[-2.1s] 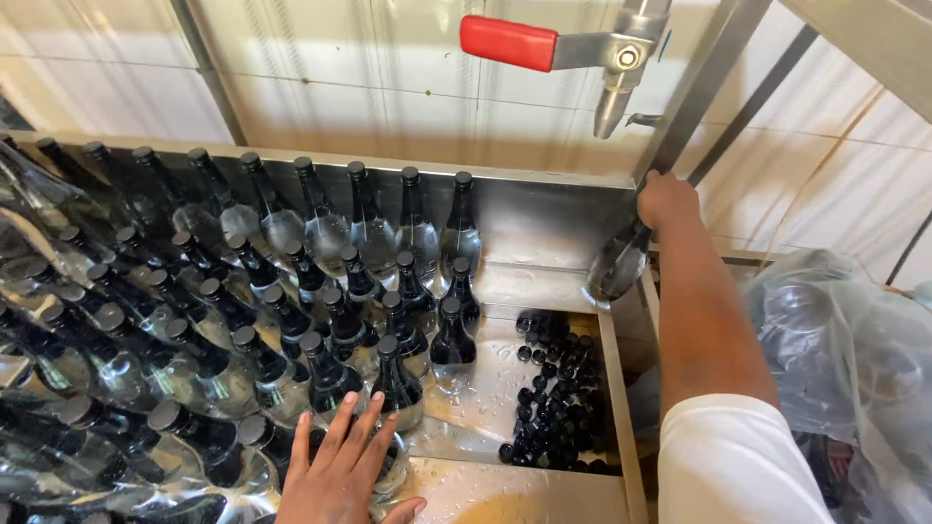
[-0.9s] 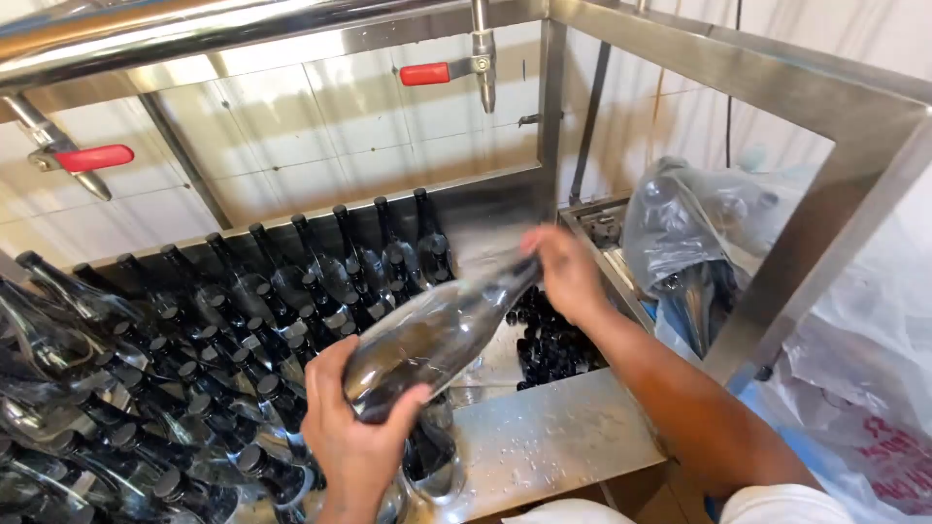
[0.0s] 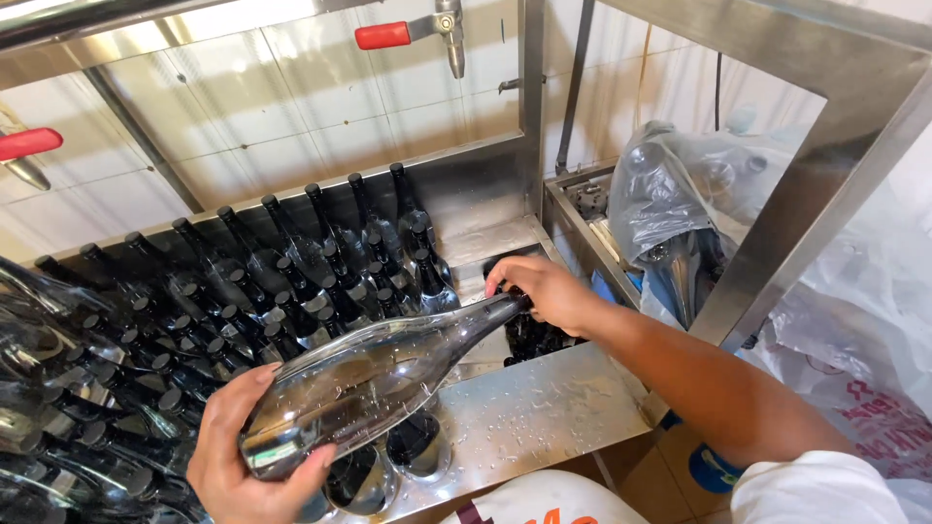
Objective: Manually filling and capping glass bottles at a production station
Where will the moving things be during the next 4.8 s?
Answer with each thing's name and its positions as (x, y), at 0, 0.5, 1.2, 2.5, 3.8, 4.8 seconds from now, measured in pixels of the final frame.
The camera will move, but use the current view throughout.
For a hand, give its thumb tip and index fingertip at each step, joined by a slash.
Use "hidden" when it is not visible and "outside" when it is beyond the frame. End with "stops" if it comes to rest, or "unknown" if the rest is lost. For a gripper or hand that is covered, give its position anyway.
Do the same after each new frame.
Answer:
capped smoky bottle: (371, 381) (426, 371) (456, 338) hidden hidden (452, 337)
uncapped smoky bottle: hidden hidden hidden hidden (846, 417) (492, 181)
left hand: (324, 439)/(260, 375) (416, 453)/(348, 362) (436, 387)/(404, 326) (582, 377)/(571, 338) (610, 247)/(619, 252) (399, 107)/(369, 35)
right hand: (511, 267)/(495, 294) (520, 282)/(518, 308) (441, 307)/(448, 306) (701, 399)/(683, 402) (918, 449)/(903, 419) (488, 241)/(525, 191)

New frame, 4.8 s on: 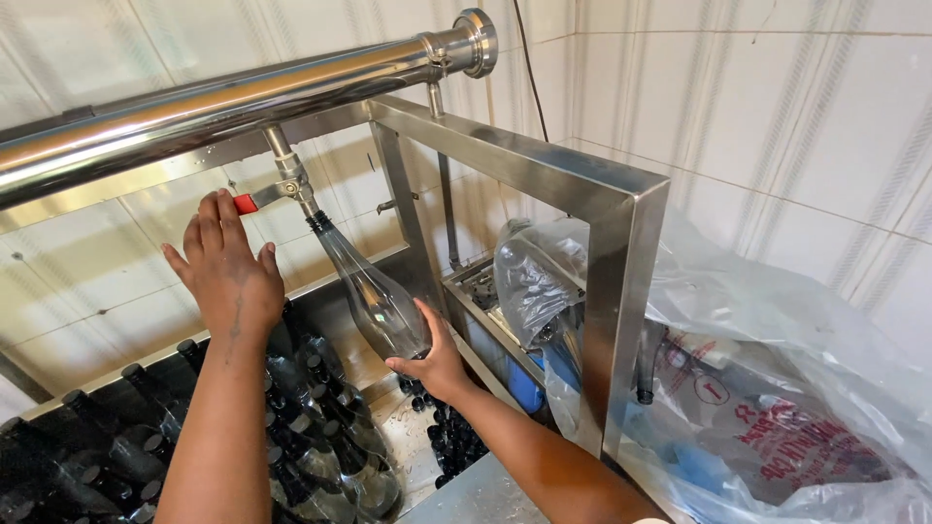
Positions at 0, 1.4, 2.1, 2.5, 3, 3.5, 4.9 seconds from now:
uncapped smoky bottle: (379, 298) (348, 297) (340, 299) (340, 294) (355, 295) (347, 275) (351, 303)
uncapped smoky bottle: hidden hidden hidden (634, 354) (666, 433) (380, 370) (314, 362)
red valve handle: (242, 204) (243, 227) stops
left hand: (266, 251)/(221, 195) (355, 267)/(337, 283) (344, 269)/(320, 278) (347, 268)/(327, 277) (334, 265)/(338, 270) (345, 277)/(344, 278) (302, 308)/(233, 265)
right hand: (386, 360)/(414, 300) (420, 423)/(411, 355) (639, 353)/(618, 332) (652, 375)/(638, 337) (654, 440)/(644, 385) (328, 333)/(356, 315) (303, 278)/(326, 267)

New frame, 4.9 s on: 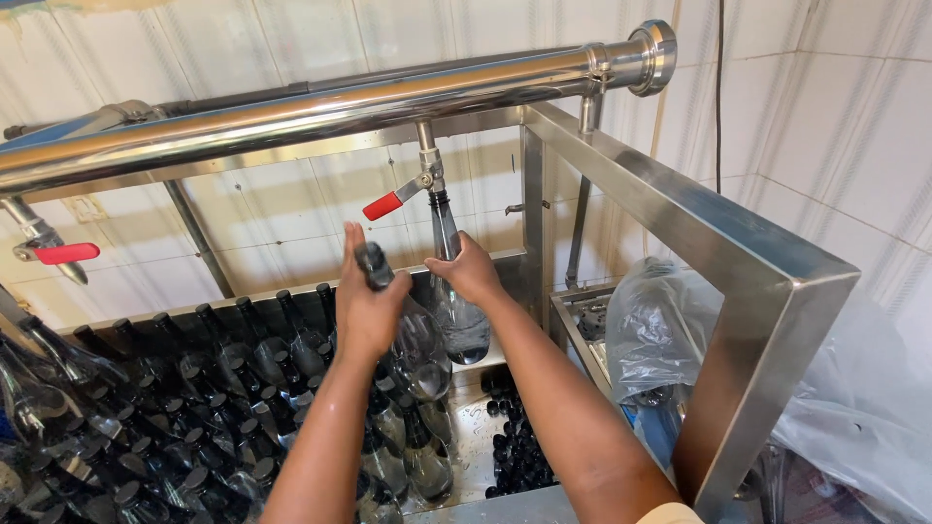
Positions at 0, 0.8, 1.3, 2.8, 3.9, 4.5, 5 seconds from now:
uncapped smoky bottle: (408, 335) (481, 482) (457, 424) (463, 453) (414, 403) (369, 318) (389, 303)
left hand: (411, 285)/(369, 232) (504, 480)/(462, 424) (474, 427)/(440, 394) (436, 394)/(451, 390) (408, 364)/(406, 351) (398, 309)/(360, 287) (413, 299)/(381, 275)
right hand: (423, 256)/(445, 252) (428, 256)/(445, 250) (419, 258)/(447, 254) (427, 258)/(464, 228) (420, 265)/(447, 250) (429, 263)/(451, 248) (424, 263)/(443, 251)

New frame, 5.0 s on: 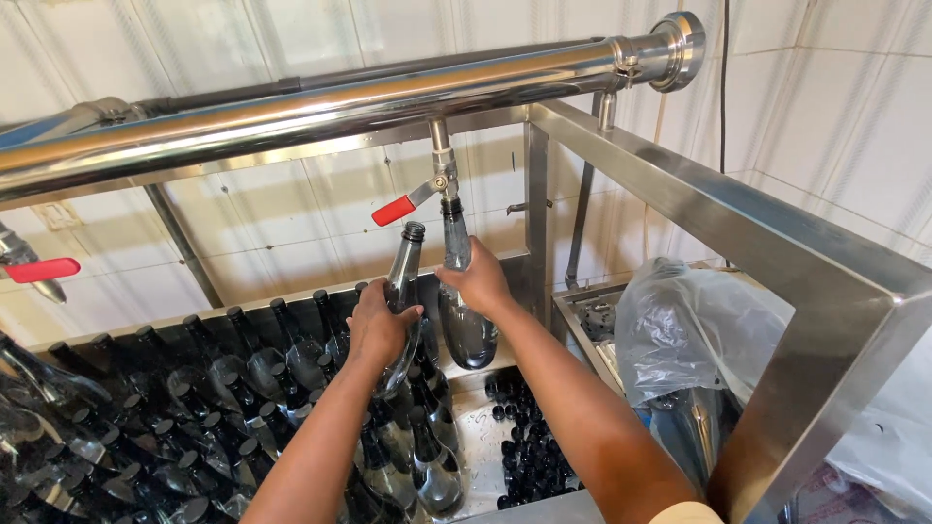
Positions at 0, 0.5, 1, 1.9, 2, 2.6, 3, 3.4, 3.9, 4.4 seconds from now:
uncapped smoky bottle: (466, 295) (507, 303) (501, 300) (551, 321) (558, 317) (562, 309) (562, 317) stops
uncapped smoky bottle: (398, 313) (433, 301) (421, 298) (477, 293) (477, 295) (470, 290) (466, 292) (459, 297) (471, 295) (473, 290)
uncapped smoky bottle: hidden hidden hidden hidden hidden hidden hidden hidden (797, 493) (669, 444)
left hand: (424, 308)/(388, 283) (456, 294)/(426, 272) (442, 296)/(410, 270) (504, 265)/(472, 256) (504, 272)/(470, 263) (496, 273)/(465, 276) (484, 269)/(459, 272) (480, 267)/(439, 260) (487, 268)/(461, 269) (441, 245)/(455, 250)
right hand: (435, 270)/(454, 257) (480, 287)/(497, 264) (472, 285)/(494, 253) (536, 308)/(550, 306) (544, 303)/(556, 300) (541, 318)/(586, 304) (627, 505)/(634, 476) (739, 484)/(780, 449) (759, 500)/(819, 478) unknown

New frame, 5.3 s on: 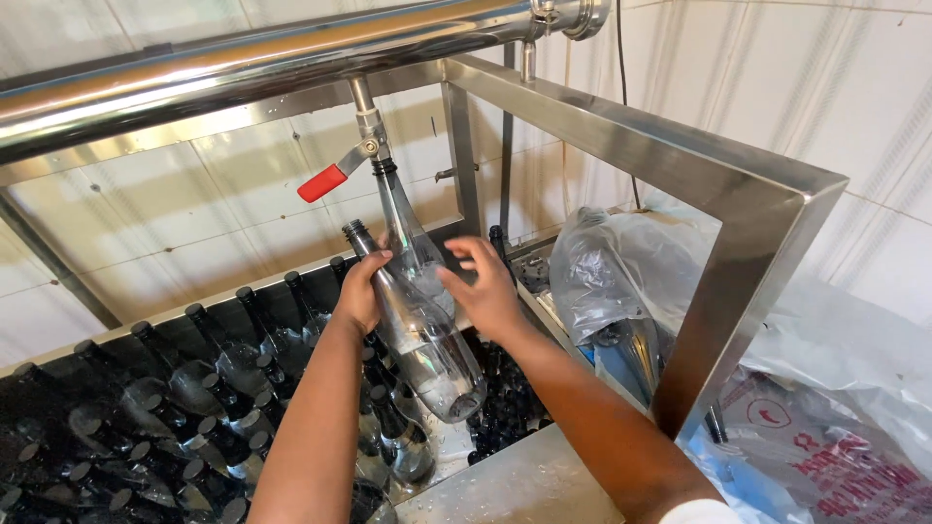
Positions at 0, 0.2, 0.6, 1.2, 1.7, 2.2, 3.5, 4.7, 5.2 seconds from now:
uncapped smoky bottle: (415, 255) (418, 255) (414, 261) (416, 260) (417, 263) (416, 261) (414, 264) (418, 262) (457, 267)
uncapped smoky bottle: (422, 335) (427, 333) (387, 305) (379, 317) (423, 404) (462, 462) (457, 422) (349, 286) (377, 274)
left hand: (395, 242)/(406, 244) (393, 249)/(402, 251) (363, 233)/(288, 179) (360, 251)/(293, 193) (415, 330)/(414, 350) (486, 428)/(425, 412) (478, 423)/(450, 399) (372, 283)/(335, 255) (396, 271)/(363, 239)
right hand: (438, 273)/(447, 249) (377, 241)/(400, 217) (379, 246)/(400, 220) (382, 246)/(403, 219) (382, 244)/(405, 219) (382, 244)/(406, 228) (379, 245)/(406, 218) (382, 244)/(404, 219) (430, 257)/(452, 222)

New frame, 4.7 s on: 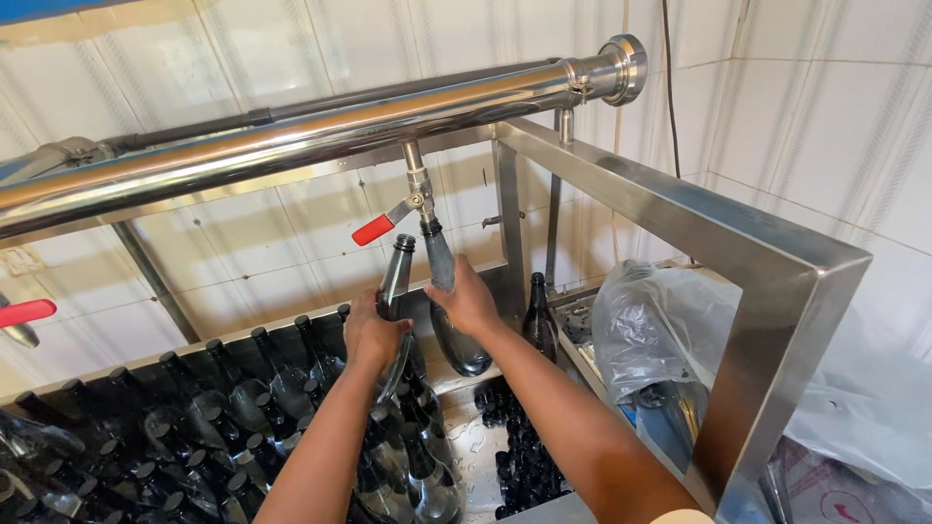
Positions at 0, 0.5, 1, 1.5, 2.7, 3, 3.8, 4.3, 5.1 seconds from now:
uncapped smoky bottle: (453, 306) (490, 313) (473, 309) (523, 333) (552, 340) (551, 330) stops
uncapped smoky bottle: (390, 323) (418, 313) (387, 317) (426, 312) (449, 311) (450, 308) (451, 308) (442, 307) (452, 306)
uncapped smoky bottle: hidden hidden hidden hidden hidden hidden hidden (760, 464) outside
left hand: (412, 322)/(382, 294) (435, 312)/(408, 280) (410, 321)/(382, 286) (447, 310)/(420, 280) (470, 282)/(443, 287) (471, 282)/(442, 288) (462, 282)/(442, 282) (455, 276)/(431, 283) (462, 278)/(441, 276)
right hand: (423, 286)/(446, 264) (467, 302)/(491, 269) (450, 297)/(471, 268) (499, 313)/(525, 292) (534, 373)/(576, 351) (529, 364)/(570, 348) (536, 406)/(537, 395) (779, 458)/(795, 459) outside

